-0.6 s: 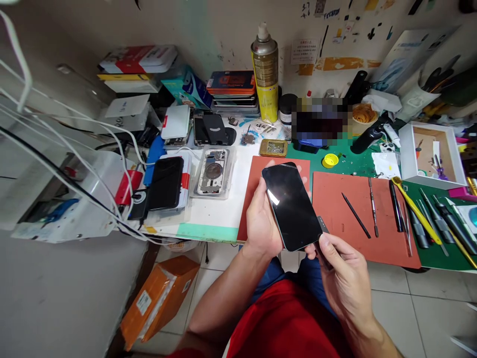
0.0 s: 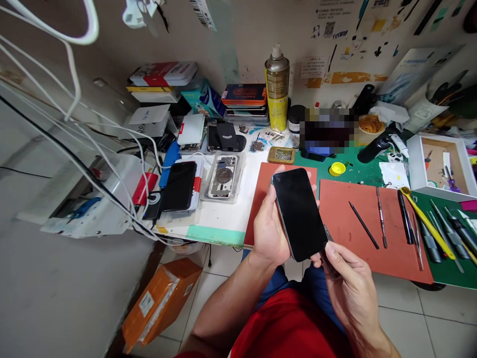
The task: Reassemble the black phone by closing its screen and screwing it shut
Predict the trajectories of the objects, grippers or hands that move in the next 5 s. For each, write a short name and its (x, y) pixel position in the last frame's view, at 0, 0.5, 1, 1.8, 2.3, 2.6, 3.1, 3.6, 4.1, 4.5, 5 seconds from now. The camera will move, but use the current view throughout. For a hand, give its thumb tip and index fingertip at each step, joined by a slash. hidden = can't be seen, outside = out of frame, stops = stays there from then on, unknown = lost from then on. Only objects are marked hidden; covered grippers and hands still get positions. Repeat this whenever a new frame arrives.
black smartphone: (300, 214) (301, 217) (305, 223) (300, 226) (300, 225) (296, 221) (303, 229) (301, 228) (292, 211) (290, 205) (289, 211)
thin metal pry card: (329, 241) (328, 241) (328, 241) (333, 243) (331, 242) (336, 239) (326, 219) (322, 219) (324, 206) (310, 205) (310, 212)
left hand: (272, 183)/(281, 166) (274, 185)/(284, 169) (281, 203)/(291, 187) (304, 208)/(285, 198) (306, 212)/(287, 200) (302, 217)/(287, 201) (308, 234)/(307, 215) (306, 232)/(305, 214) (308, 217)/(293, 204) (299, 206)/(284, 198) (287, 194)/(274, 189)
right hand: (327, 246)/(318, 253) (326, 247)/(317, 252) (321, 250)/(314, 248) (324, 254)/(322, 249) (323, 254)/(319, 248) (329, 254)/(324, 243) (330, 239)/(318, 232) (330, 238)/(317, 234) (319, 227)/(311, 215) (310, 220)/(298, 218) (312, 226)/(300, 229)

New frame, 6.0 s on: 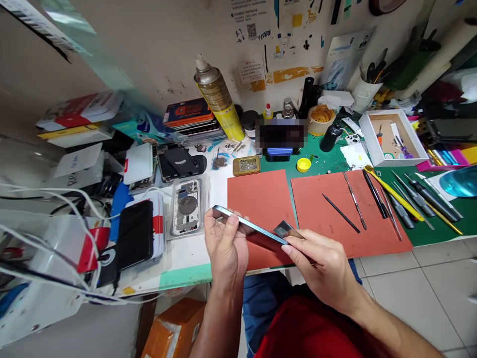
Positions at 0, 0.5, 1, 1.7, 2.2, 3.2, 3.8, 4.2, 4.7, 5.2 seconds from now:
black smartphone: (250, 227) (249, 227) (255, 231) (298, 310) (304, 322) (303, 319) (301, 300) (264, 268) (270, 238) (272, 237)
thin metal pry card: (285, 232) (284, 231) (287, 220) (289, 227) (315, 264) (317, 267) (341, 271) (319, 252) (304, 254) (307, 250)
left hand: (236, 212)/(223, 211) (234, 213)/(219, 212) (207, 222)/(232, 219) (281, 253)/(304, 274) unknown
right hand: (289, 245)/(279, 251) (288, 245)/(279, 251) (291, 239)/(278, 243) (291, 236)/(292, 255) (307, 281)/(302, 280) (314, 281)/(308, 288) (338, 276)/(349, 247) (329, 259)/(324, 263) (312, 238)/(303, 243) (311, 234)/(303, 240)

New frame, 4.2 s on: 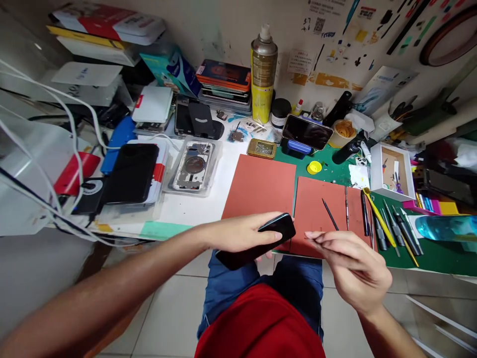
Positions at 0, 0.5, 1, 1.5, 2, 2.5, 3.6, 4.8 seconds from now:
black smartphone: (257, 244) (270, 220) (272, 218) (272, 220) (274, 220) (273, 220) (275, 216) (295, 242)
thin metal pry card: (319, 240) (303, 246) (307, 243) (303, 245) (302, 244) (302, 243) (318, 209) (324, 210)
left hand: (289, 237)/(291, 233) (294, 218)/(302, 226) (294, 220)/(304, 225) (296, 220)/(304, 227) (295, 218)/(300, 228) (295, 218)/(299, 229) (294, 217)/(293, 224) (298, 250)/(312, 244)
right hand: (320, 250)/(320, 250) (310, 229)/(300, 231) (310, 226)/(301, 229) (311, 226)/(297, 226) (312, 228)/(296, 225) (311, 227)/(295, 223) (319, 209)/(315, 205) (297, 240)/(300, 228)

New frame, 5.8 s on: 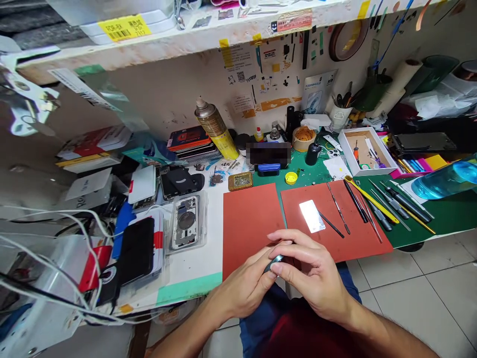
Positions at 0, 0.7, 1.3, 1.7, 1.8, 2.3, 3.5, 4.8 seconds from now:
black smartphone: (273, 266) (275, 260) (278, 277) (276, 276) (277, 277) (280, 276) (281, 282) (288, 265)
left hand: (279, 269)/(294, 252) (272, 263)/(286, 243) (255, 251)/(281, 240) (254, 252)/(278, 244) (255, 253)/(279, 245) (261, 260)/(284, 250) (263, 257)/(275, 261) (280, 275)/(289, 247)
right hand: (272, 265)/(265, 260) (277, 259)/(272, 238) (285, 265)/(281, 251) (283, 264)/(278, 257) (283, 261)/(278, 250) (289, 255)/(278, 254) (286, 257)/(277, 266) (279, 266)/(279, 249)

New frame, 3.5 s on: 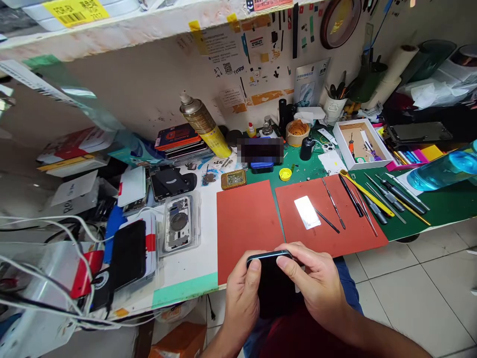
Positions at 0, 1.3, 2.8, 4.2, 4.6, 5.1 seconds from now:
black smartphone: (274, 282) (282, 265) (278, 281) (272, 285) (276, 291) (282, 287)
left hand: (255, 258)/(270, 260) (274, 274)/(284, 245) (272, 270)/(277, 237) (266, 259)/(287, 237) (261, 258)/(283, 235) (269, 268)/(282, 240)
right hand: (279, 257)/(270, 267) (270, 268)/(272, 249) (280, 254)/(268, 261) (292, 243)/(279, 239) (297, 257)/(286, 243) (297, 251)/(288, 243)

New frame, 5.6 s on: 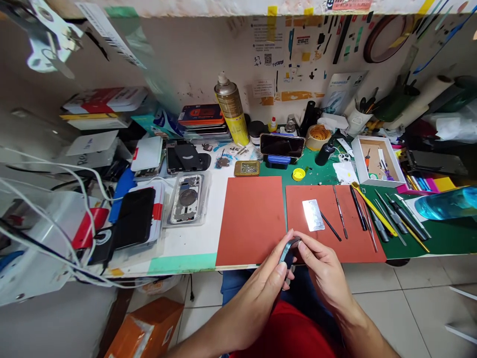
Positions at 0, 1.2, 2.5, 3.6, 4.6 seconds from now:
black smartphone: (285, 261) (280, 280) (281, 286) (281, 297) (291, 302)
left hand: (281, 261)/(284, 235) (286, 263)/(286, 234) (275, 244)/(291, 237) (270, 248)/(286, 249) (276, 255)/(290, 245)
right hand: (298, 242)/(285, 235) (298, 243)/(283, 235) (301, 251)/(290, 244) (294, 270)/(284, 257) (308, 255)/(294, 265)

